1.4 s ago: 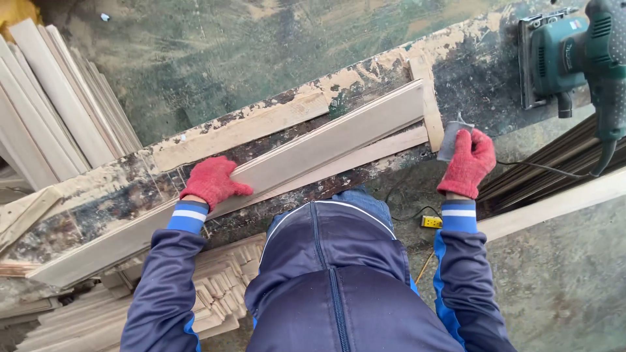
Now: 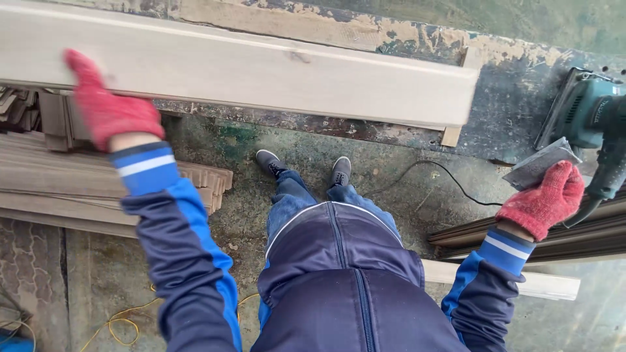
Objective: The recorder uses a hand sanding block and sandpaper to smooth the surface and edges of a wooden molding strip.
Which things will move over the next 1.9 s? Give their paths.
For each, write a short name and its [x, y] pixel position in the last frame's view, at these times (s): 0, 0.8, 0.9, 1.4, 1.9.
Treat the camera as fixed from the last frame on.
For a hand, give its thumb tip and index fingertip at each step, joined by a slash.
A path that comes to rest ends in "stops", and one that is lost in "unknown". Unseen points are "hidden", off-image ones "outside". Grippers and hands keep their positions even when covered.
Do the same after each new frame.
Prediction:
long pale wooden molding strip: [166, 61] [270, 118] [267, 125] [255, 140] [215, 144]
folded grey sandpaper: [541, 164] [489, 143] [452, 129] [232, 131] [234, 133]
left hand: [62, 63]/[83, 67] [260, 122]/[272, 136] [254, 135]/[264, 145] [142, 179]/[145, 179] [88, 139]/[101, 152]
right hand: [566, 168]/[565, 167] [513, 128]/[521, 130] [470, 115]/[476, 118] [233, 139]/[228, 127] [241, 155]/[226, 130]

